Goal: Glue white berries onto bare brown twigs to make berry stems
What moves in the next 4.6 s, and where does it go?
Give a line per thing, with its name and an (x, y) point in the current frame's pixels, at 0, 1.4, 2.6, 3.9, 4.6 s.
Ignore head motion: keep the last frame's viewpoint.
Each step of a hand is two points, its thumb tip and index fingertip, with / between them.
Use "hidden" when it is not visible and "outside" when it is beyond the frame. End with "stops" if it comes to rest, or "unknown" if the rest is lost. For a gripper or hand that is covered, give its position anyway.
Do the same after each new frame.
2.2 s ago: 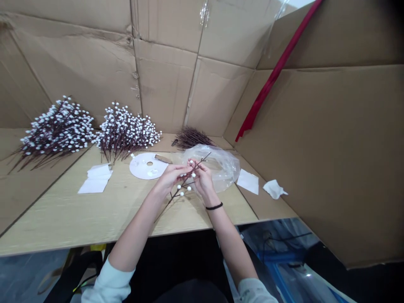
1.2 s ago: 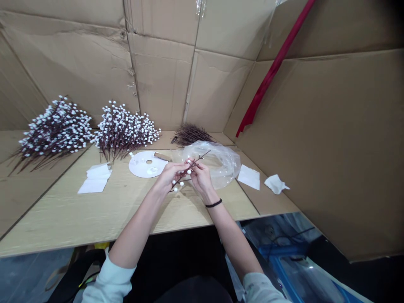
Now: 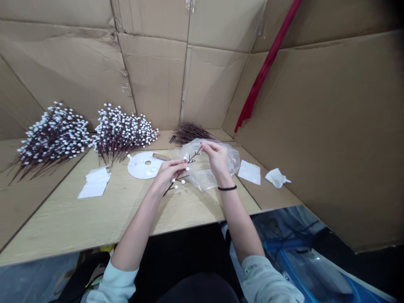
brown twig with white berries: (181, 171) (170, 177) (169, 178) stops
clear plastic bag: (208, 164) hidden (216, 168) stops
left hand: (190, 165)/(189, 162) (177, 157)/(172, 153) stops

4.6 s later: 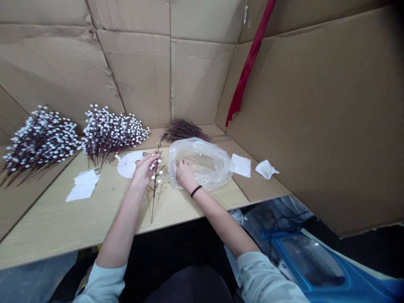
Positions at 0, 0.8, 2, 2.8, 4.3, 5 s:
right hand: (177, 168)/(175, 167) (199, 166)/(195, 167) (167, 151)/(168, 148) (167, 154)/(168, 151) stops

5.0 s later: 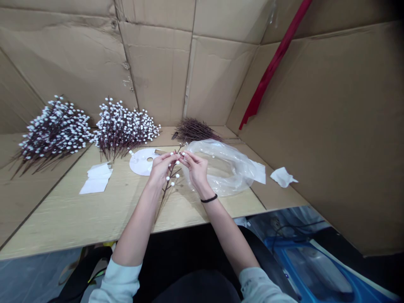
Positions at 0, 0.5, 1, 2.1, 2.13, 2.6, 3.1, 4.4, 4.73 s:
clear plastic bag: (220, 167) (220, 167) (220, 167) (220, 167) (220, 167) (218, 167) hidden (223, 157) (224, 157)
right hand: (185, 155)/(184, 152) (188, 154)/(187, 151) (183, 152)/(181, 151) (181, 154)/(177, 153) (182, 155)/(178, 153) (212, 166)/(208, 165) unknown

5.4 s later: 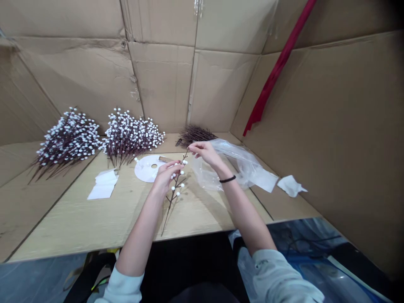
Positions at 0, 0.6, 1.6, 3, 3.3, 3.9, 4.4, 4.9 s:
brown twig with white berries: (175, 187) (177, 188) (187, 188) (185, 191) (186, 192) (186, 192) (184, 189) (131, 195)
small white berry: hidden hidden (192, 153) (184, 157) (184, 157) (183, 158) hidden hidden
left hand: (185, 167)/(182, 162) (181, 161)/(184, 160) (182, 160)/(183, 161) (181, 162)/(183, 162) (182, 162)/(183, 162) (182, 162)/(183, 163) (181, 162)/(183, 162) (125, 162)/(128, 162)
right hand: (189, 148)/(189, 151) (187, 148)/(186, 152) (190, 153)/(191, 150) (185, 159)/(186, 155) (185, 159)/(186, 155) (184, 160)/(184, 157) (189, 155)/(187, 151) (145, 154)/(133, 154)

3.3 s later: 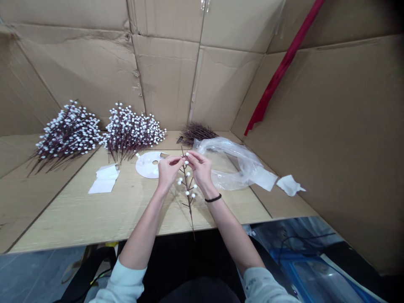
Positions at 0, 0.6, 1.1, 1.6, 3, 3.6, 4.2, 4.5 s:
brown twig with white berries: (187, 189) (188, 188) (186, 185) (132, 190) (132, 183) (157, 183) (178, 183) (172, 187)
small white berry: hidden hidden hidden hidden (143, 151) (173, 150) (193, 145) (188, 154)
left hand: (185, 159)/(185, 159) (185, 159)/(186, 160) (183, 158)/(186, 159) (127, 157)/(130, 157) (130, 153)/(132, 153) (160, 154)/(162, 154) (184, 158)/(185, 160) (183, 163)/(184, 166)
right hand: (188, 156)/(189, 152) (187, 156)/(186, 153) (192, 152)/(190, 148) (147, 150)/(135, 149) (142, 153)/(139, 149) (173, 154)/(173, 148) (193, 147)/(192, 142) (190, 155)/(186, 153)

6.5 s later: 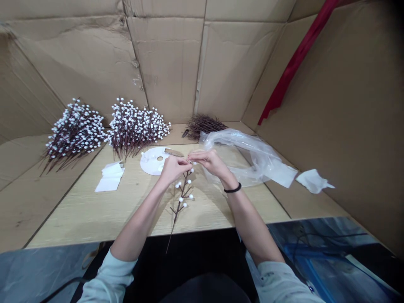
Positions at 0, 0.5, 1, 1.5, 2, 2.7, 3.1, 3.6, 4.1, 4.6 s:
right hand: (193, 159)/(185, 162) (193, 160)/(186, 162) (193, 160)/(186, 161) (192, 160)/(185, 163) (192, 161)/(185, 163) (194, 158)/(186, 157) (193, 155)/(186, 153) (192, 160)/(188, 162) (192, 161)/(189, 166) (192, 162)/(190, 167)

